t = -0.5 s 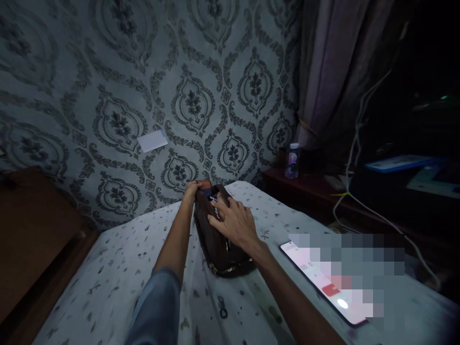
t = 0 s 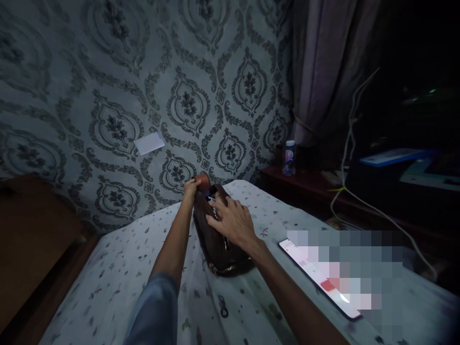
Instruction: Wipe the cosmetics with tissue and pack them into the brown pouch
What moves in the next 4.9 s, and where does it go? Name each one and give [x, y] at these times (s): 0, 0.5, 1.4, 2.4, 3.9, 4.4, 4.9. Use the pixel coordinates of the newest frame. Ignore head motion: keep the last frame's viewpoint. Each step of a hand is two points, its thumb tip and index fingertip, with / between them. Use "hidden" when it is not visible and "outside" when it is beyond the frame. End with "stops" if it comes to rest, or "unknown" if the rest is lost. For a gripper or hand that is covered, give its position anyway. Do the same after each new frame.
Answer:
brown leather pouch: [223, 232] [223, 232] [225, 234] [226, 229] [227, 226] [224, 251] [226, 285]
left hand: [200, 177]/[200, 177] [203, 175]/[202, 175] [211, 190]/[213, 182] [200, 207]/[202, 197] [205, 208]/[198, 198] [191, 228]/[185, 210] [178, 244]/[176, 226]
right hand: [209, 215]/[211, 203] [209, 214]/[210, 203] [208, 215]/[212, 206] [234, 204]/[230, 191] unknown

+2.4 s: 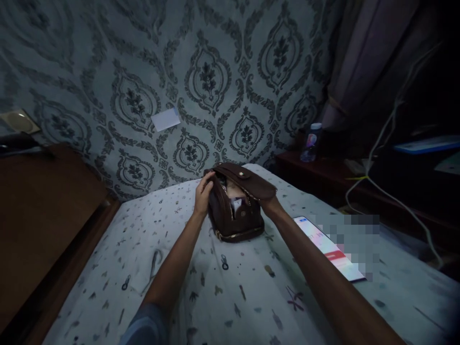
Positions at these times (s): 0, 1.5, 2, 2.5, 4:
brown leather pouch: [236, 203] [237, 201] [233, 218] [231, 244] [235, 247]
left hand: [213, 181]/[215, 174] [217, 184]/[211, 175] [205, 197]/[199, 182] [192, 209]/[190, 196] [201, 191]/[199, 194]

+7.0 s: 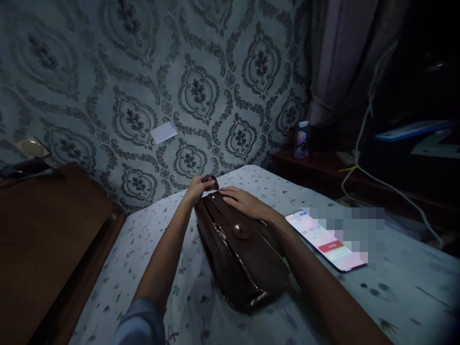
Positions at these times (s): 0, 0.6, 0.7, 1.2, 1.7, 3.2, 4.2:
brown leather pouch: [239, 248] [234, 246] [235, 247] [232, 247] stops
right hand: [222, 198]/[215, 193] [218, 239]/[216, 215] [216, 245]/[216, 217] [217, 250]/[212, 225] [217, 250]/[214, 227] [221, 261]/[218, 229] [218, 262]/[216, 230]

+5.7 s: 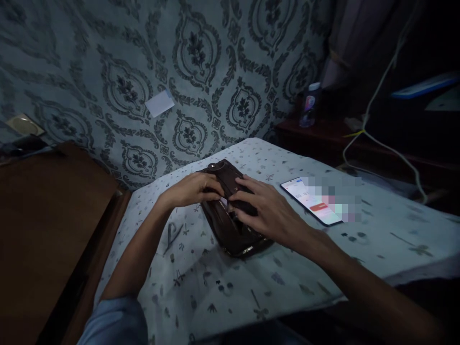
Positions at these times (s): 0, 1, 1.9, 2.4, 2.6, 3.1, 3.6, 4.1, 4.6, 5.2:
left hand: [222, 197]/[224, 200] [229, 198]/[236, 209] [229, 196]/[224, 195] [222, 208]/[214, 186] [222, 207]/[213, 185] [205, 182]/[204, 173] [202, 164]/[203, 172] [204, 167]/[203, 177] [223, 155]/[219, 158] [230, 158]/[225, 164]
right hand: [237, 206]/[230, 200] [240, 204]/[229, 183] [235, 201]/[227, 184] [233, 202]/[226, 186] [234, 206]/[222, 189] [227, 218]/[221, 196] [223, 219]/[221, 197] stops

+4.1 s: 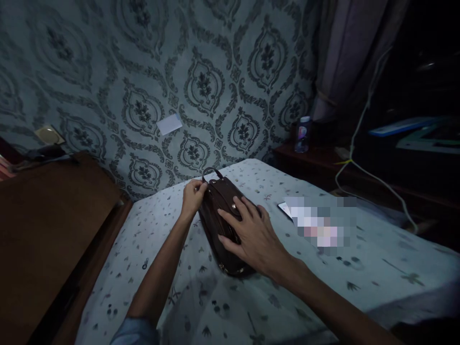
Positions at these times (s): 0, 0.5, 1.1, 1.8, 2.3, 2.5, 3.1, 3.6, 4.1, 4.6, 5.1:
brown leather pouch: [226, 224] [226, 225] [228, 223] [229, 224] [231, 224] [231, 223] [232, 223] [227, 224] [229, 224] [229, 223] [235, 224]
left hand: [205, 183]/[204, 192] [223, 173]/[220, 176] [230, 176]/[225, 182] [240, 185]/[232, 190] [244, 190]/[237, 197] [244, 190]/[237, 197] [212, 192]/[215, 191] [204, 190]/[209, 192] [210, 187]/[210, 192] [216, 193]/[217, 198] [241, 194]/[238, 197]
right hand: [220, 234]/[219, 211] [220, 234]/[218, 211] [219, 234]/[218, 212] [220, 233]/[218, 210] [228, 236]/[236, 209] [236, 242]/[241, 215] [237, 239]/[235, 214] [235, 236]/[230, 214] [235, 236]/[229, 215] [235, 237]/[229, 215] [243, 246]/[247, 222]

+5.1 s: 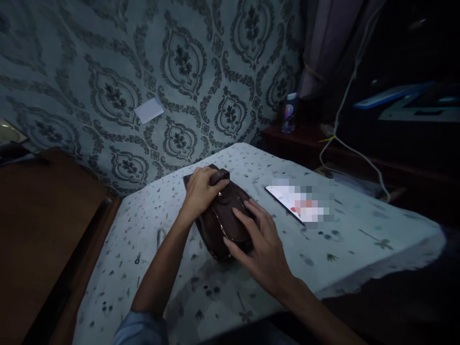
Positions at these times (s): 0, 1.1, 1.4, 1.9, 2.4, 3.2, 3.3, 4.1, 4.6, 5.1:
left hand: [226, 180]/[223, 184] [221, 189]/[224, 184] [202, 190]/[203, 193] [202, 189]/[200, 194] [206, 195]/[202, 203] [210, 216]/[208, 205] [211, 218]/[210, 205] [211, 206]/[210, 203] [209, 217]/[210, 205] [209, 217]/[210, 204]
right hand: [229, 233]/[232, 209] [230, 233]/[232, 211] [228, 232]/[218, 218] [226, 232]/[217, 220] [225, 232]/[217, 220] [228, 227]/[217, 217] [227, 223]/[216, 217] [225, 224]/[220, 218] [234, 227]/[230, 224] [228, 229]/[223, 219]

